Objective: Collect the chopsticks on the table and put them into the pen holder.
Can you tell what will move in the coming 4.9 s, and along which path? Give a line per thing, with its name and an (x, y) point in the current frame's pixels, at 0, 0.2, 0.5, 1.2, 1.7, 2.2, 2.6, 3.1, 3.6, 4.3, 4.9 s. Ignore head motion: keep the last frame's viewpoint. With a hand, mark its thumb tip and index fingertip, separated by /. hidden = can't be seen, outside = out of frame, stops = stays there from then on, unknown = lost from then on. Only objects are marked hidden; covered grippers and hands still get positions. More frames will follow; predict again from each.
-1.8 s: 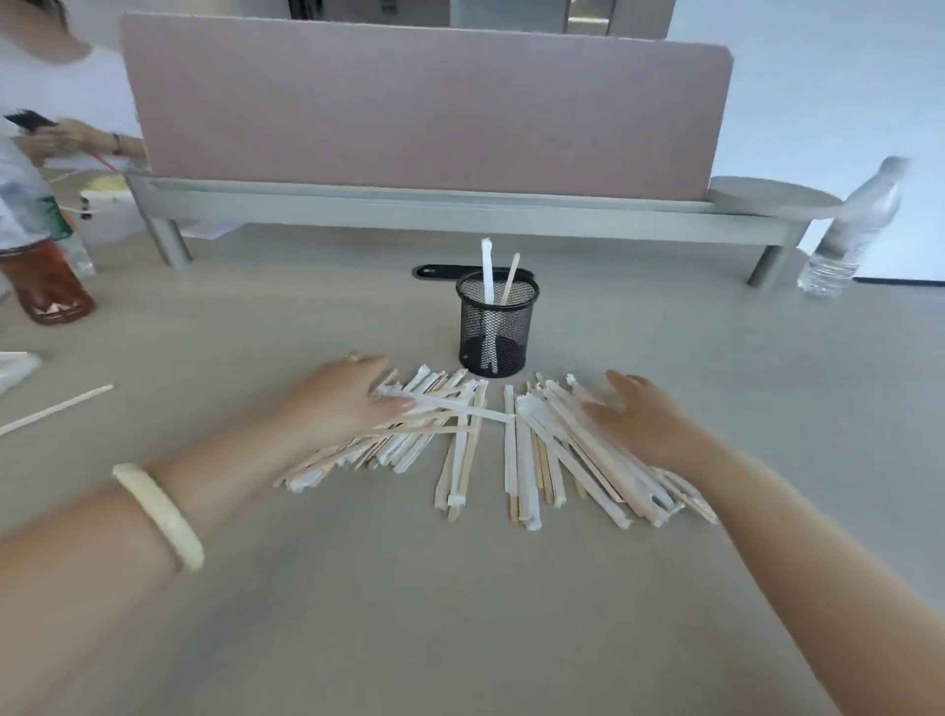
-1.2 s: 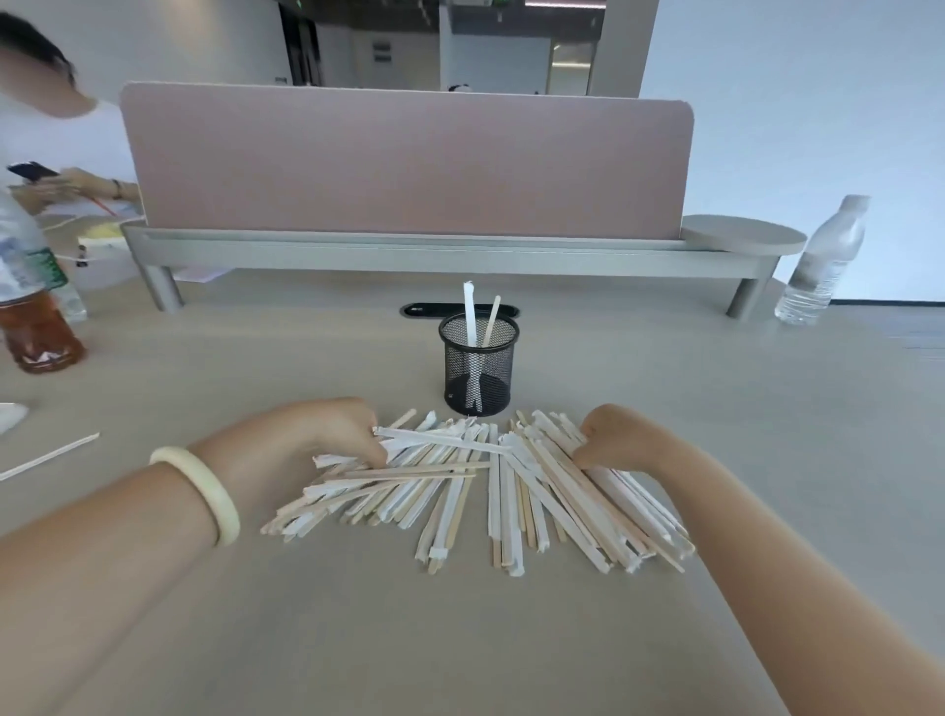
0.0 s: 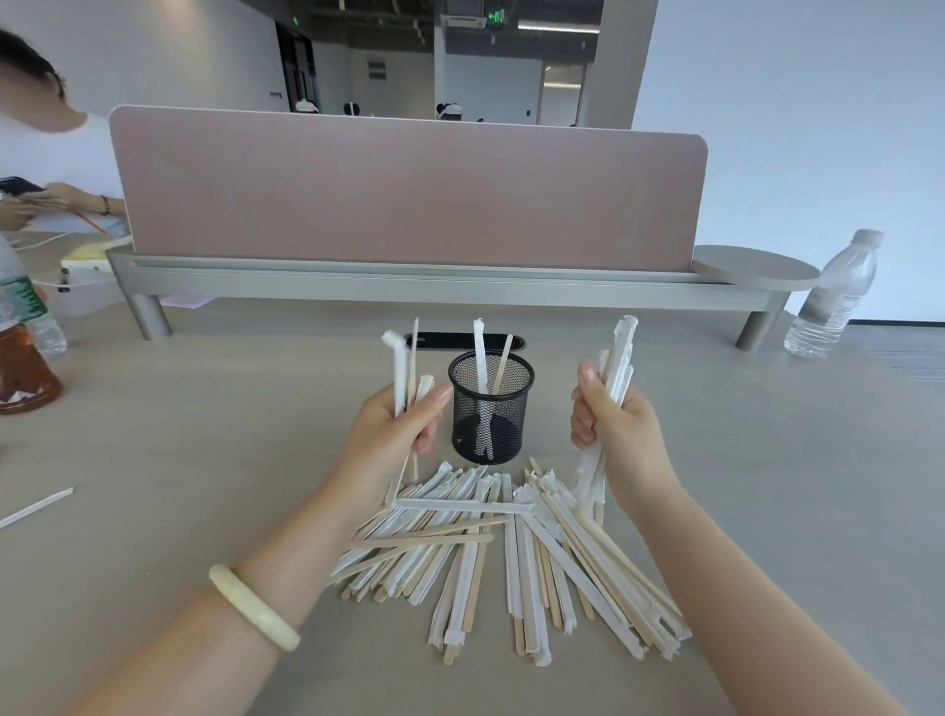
bunch of wrapped chopsticks: (405, 410) (399, 432) (393, 435) (394, 430) (446, 342) (468, 381) (469, 379) (465, 377) (463, 372) hidden hidden
bunch of wrapped chopsticks: (607, 413) (609, 418) (601, 420) (601, 432) (642, 415) (589, 324) (536, 344) (518, 368) (503, 372) hidden hidden
bunch of wrapped chopsticks: hidden hidden hidden hidden hidden hidden hidden hidden hidden (384, 532) (401, 522)
bunch of wrapped chopsticks: hidden hidden hidden hidden hidden hidden hidden hidden hidden (617, 553) (613, 511)
left hand: (448, 387)/(432, 421) (435, 386)/(412, 431) (434, 393)/(414, 430) (420, 384)/(426, 439) (430, 289)/(468, 314) (484, 347)/(483, 342) (476, 355)/(477, 345) (485, 351)/(450, 323) (418, 478)/(390, 414) (403, 540)/(408, 496) (396, 527)/(403, 510)
right hand: (581, 366)/(579, 400) (581, 370)/(574, 393) (568, 367)/(588, 415) (584, 380)/(579, 430) (651, 367)/(642, 398) (603, 277)/(597, 301) (542, 304)/(535, 328) (505, 318)/(521, 311) (538, 338)/(548, 311) (574, 526)/(582, 514) (569, 485)/(570, 483)

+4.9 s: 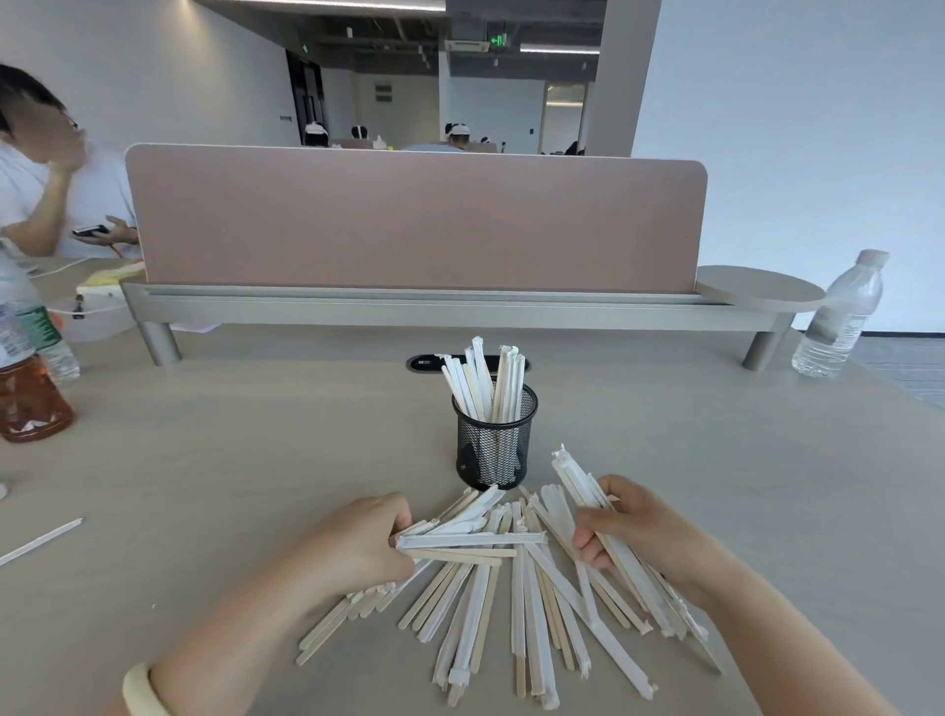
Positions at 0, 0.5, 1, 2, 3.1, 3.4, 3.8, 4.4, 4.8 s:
bunch of wrapped chopsticks: (406, 555) (397, 547) (401, 459) (419, 456) (425, 494) (424, 492) (421, 488) (401, 384) (460, 379)
bunch of wrapped chopsticks: (620, 543) (630, 511) (637, 451) (602, 451) (595, 433) (581, 356) (541, 389) stops
left hand: (401, 560)/(407, 543) (408, 551)/(387, 535) (410, 462)/(434, 456) (448, 435)/(451, 436) (457, 435)/(437, 494) (452, 435)/(438, 490) (444, 426)/(443, 483) (371, 316)/(435, 339) (454, 322)/(464, 325)
right hand: (575, 517)/(576, 514) (593, 464)/(576, 460) (615, 393)/(604, 414) (585, 396)/(605, 449) (604, 394)/(588, 426) (613, 305)/(580, 343) (537, 368)/(527, 376) (517, 374)/(513, 374) (489, 457)/(505, 401)

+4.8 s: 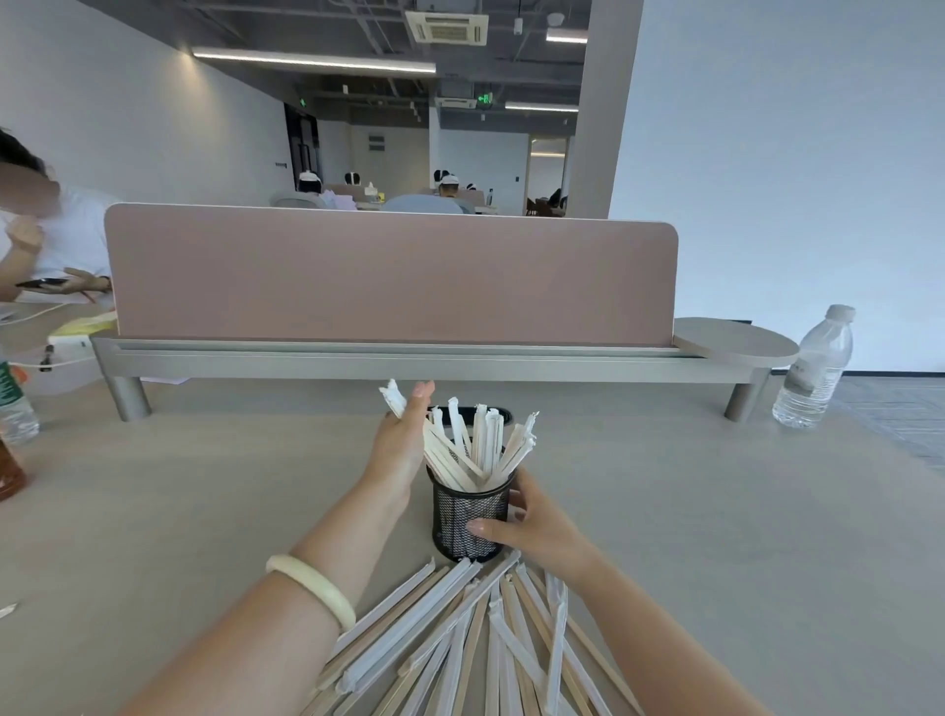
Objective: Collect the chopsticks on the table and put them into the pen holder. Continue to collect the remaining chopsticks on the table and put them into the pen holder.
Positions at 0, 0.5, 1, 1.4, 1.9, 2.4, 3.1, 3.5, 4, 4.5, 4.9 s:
bunch of wrapped chopsticks: (434, 443) (451, 447) (449, 456) (447, 459) hidden hidden hidden hidden hidden hidden hidden
bunch of wrapped chopsticks: hidden hidden hidden (384, 638) (384, 638) (392, 631) (400, 590) (381, 505) (378, 555) (379, 567) (379, 575)
bunch of wrapped chopsticks: hidden hidden hidden (561, 659) (561, 659) (573, 644) (573, 590) (590, 534) (558, 547) (551, 571) (552, 571)
left hand: (428, 384)/(440, 385) (466, 426)/(437, 375) (449, 427)/(437, 387) (439, 420)/(430, 372) (423, 678)/(370, 599) (395, 641)/(386, 610) (389, 603)/(388, 596) (433, 518)/(385, 557) (437, 528)/(398, 588) (443, 523)/(395, 588) (423, 534)/(404, 592)
right hand: (464, 526)/(482, 463) (464, 523)/(482, 468) (459, 527)/(483, 467) (496, 533)/(525, 463) (497, 669)/(547, 570) (554, 634)/(549, 593) (554, 584)/(553, 585) (549, 473)/(579, 554) (521, 499)/(547, 552) (514, 500)/(532, 568) (537, 520)/(535, 564)

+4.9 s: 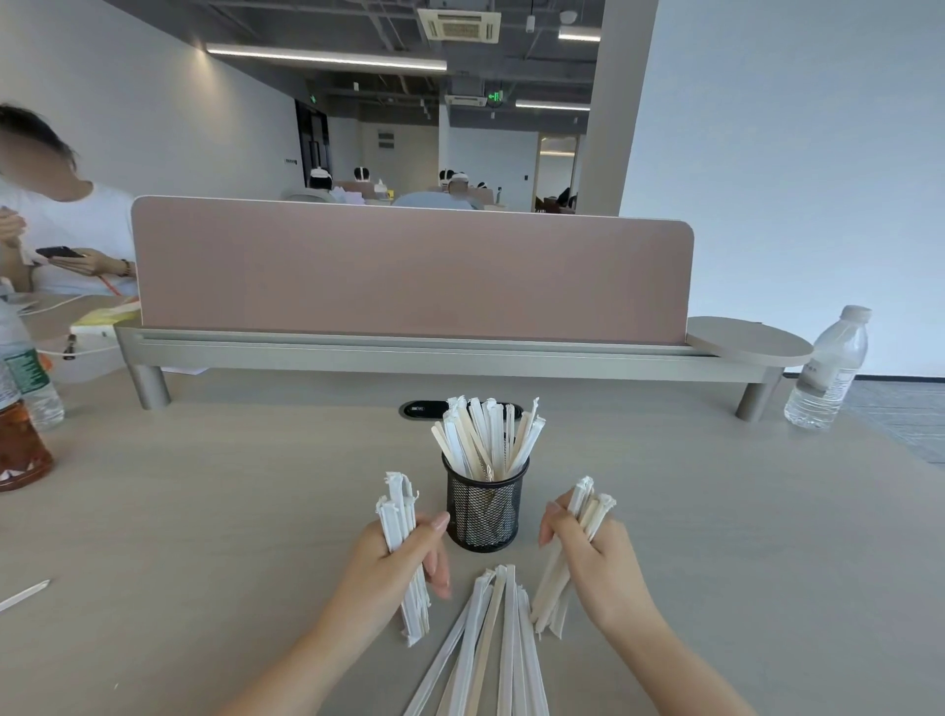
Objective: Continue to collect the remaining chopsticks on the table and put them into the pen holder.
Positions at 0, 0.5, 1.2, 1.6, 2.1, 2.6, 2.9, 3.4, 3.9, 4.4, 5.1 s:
bunch of wrapped chopsticks: (405, 557) (403, 554) (402, 551) (402, 550) (400, 549) (386, 541) (399, 462) (447, 427) (459, 438) (467, 455) (460, 451)
bunch of wrapped chopsticks: (570, 558) (575, 416) (526, 430) (507, 444) (505, 452) (505, 452) hidden hidden hidden hidden hidden
left hand: (444, 519)/(427, 574) (433, 518)/(423, 576) (432, 514)/(423, 572) (434, 516)/(421, 570) (433, 511)/(419, 569) (418, 490)/(413, 545) (403, 413)/(445, 442) (463, 387)/(479, 388) (494, 422)/(454, 372) (460, 411)/(469, 383) (453, 560)/(422, 542)
right hand: (555, 509)/(553, 552) (583, 376)/(575, 402) (520, 403)/(514, 423) (487, 406)/(507, 387) (499, 408)/(495, 370) (494, 502)/(523, 437) (473, 540)/(492, 464) (472, 538)/(493, 464) (470, 537)/(491, 469) (470, 537)/(493, 462) (524, 528)/(557, 468)

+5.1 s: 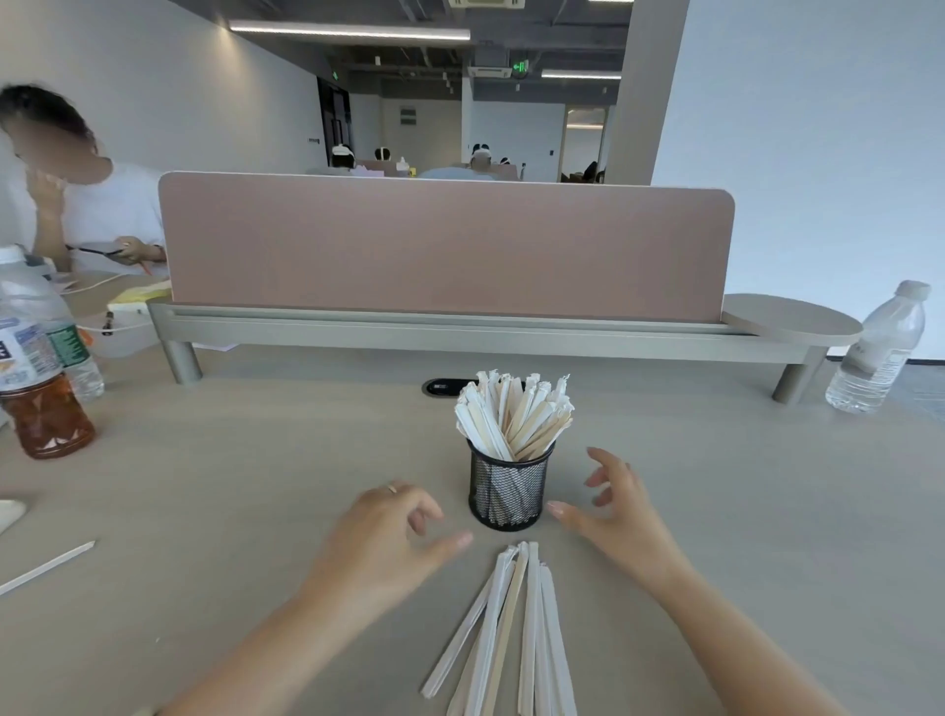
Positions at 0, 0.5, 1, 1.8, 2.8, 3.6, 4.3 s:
bunch of wrapped chopsticks: (483, 627) (464, 624) (444, 585) (433, 512) (430, 508) (387, 414) (472, 411)
bunch of wrapped chopsticks: (543, 635) (555, 636) (588, 595) (622, 399) (527, 429) hidden hidden
left hand: (475, 536)/(444, 518) (471, 618)/(460, 591) (411, 588)/(438, 553) (453, 487)/(460, 506) (442, 485)/(459, 504) (407, 387)/(440, 408) (492, 401)/(513, 396)
right hand: (547, 507)/(581, 449) (528, 614)/(540, 523) (596, 588)/(571, 572) (635, 345)/(625, 380) (532, 392)/(526, 360) (495, 511)/(511, 446) (489, 514)/(509, 447)

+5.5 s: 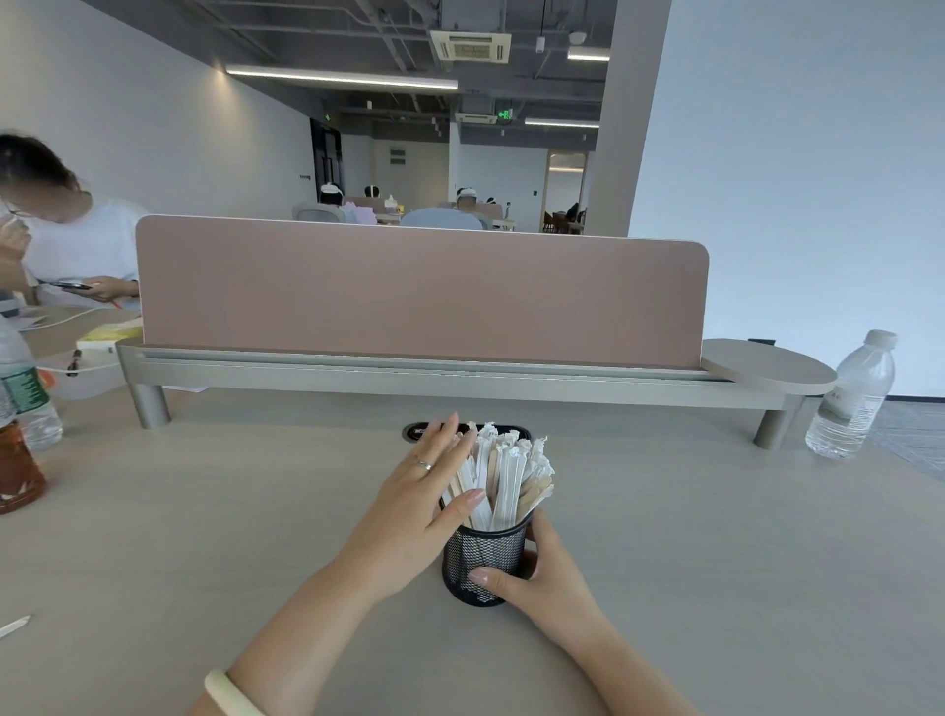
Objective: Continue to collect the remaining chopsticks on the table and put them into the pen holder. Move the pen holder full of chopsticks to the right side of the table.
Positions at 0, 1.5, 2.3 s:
black mesh pen holder: (486, 554) (491, 571) (712, 510)
left hand: (486, 496)/(480, 424) (487, 590)/(478, 522) (719, 525)/(688, 480)
right hand: (472, 580)/(492, 505) (492, 595)/(513, 507) (717, 540)/(730, 475)

